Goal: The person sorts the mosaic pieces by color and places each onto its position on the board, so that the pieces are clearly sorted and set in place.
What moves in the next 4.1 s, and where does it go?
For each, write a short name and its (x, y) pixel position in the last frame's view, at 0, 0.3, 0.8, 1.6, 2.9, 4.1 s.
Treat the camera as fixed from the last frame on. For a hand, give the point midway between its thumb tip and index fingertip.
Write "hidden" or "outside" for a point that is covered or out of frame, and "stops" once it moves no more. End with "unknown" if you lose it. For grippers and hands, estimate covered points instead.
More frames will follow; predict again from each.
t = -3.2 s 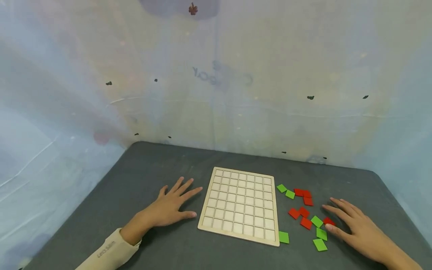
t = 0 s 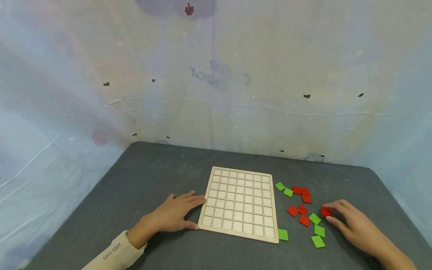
red square mosaic tile: (326, 212) (319, 210) (305, 207) (291, 207) (270, 191) (242, 178)
right hand: (320, 215) (316, 214) (301, 210) (286, 210) (266, 195) (239, 182)

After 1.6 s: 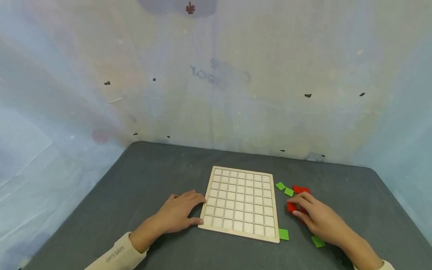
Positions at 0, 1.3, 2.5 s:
red square mosaic tile: (292, 206) (271, 191) (243, 177)
right hand: (287, 210) (267, 195) (240, 181)

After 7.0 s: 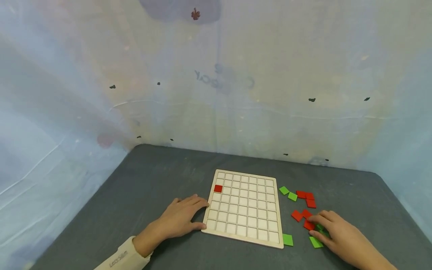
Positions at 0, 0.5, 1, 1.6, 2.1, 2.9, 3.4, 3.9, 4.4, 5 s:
right hand: (305, 232) (304, 232) (303, 232) (304, 232) (306, 231) (307, 231) (307, 229) (309, 227) (311, 226) (312, 223)

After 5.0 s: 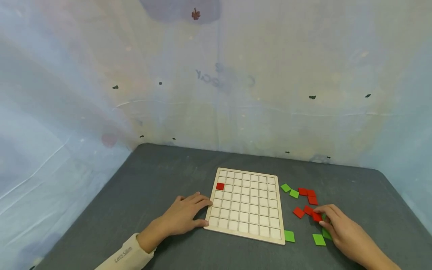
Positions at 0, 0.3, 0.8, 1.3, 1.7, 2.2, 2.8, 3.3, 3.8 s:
red square mosaic tile: (317, 216) (316, 216) (313, 214) (301, 213) (291, 212) (278, 210) (275, 211) (264, 203) (253, 193)
right hand: (314, 220) (314, 218) (311, 216) (297, 215) (287, 216) (274, 214) (272, 214) (261, 206) (250, 196)

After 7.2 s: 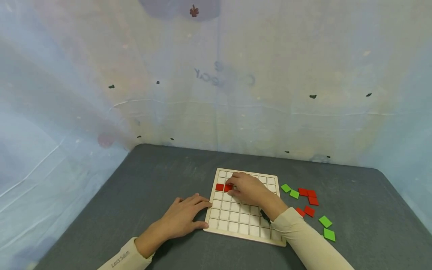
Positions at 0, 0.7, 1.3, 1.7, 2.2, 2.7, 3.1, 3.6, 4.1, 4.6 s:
right hand: (223, 191) (224, 191) (231, 192) (239, 197) (257, 202) (278, 209) (294, 210) (296, 217) stops

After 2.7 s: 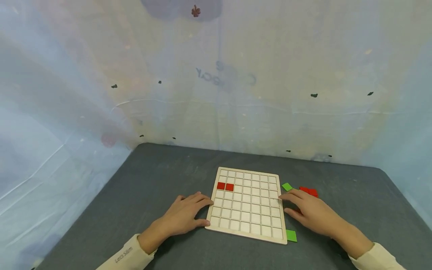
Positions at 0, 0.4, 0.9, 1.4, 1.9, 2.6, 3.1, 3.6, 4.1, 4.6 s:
right hand: (279, 207) (295, 209) (297, 215) (298, 215) (298, 215) stops

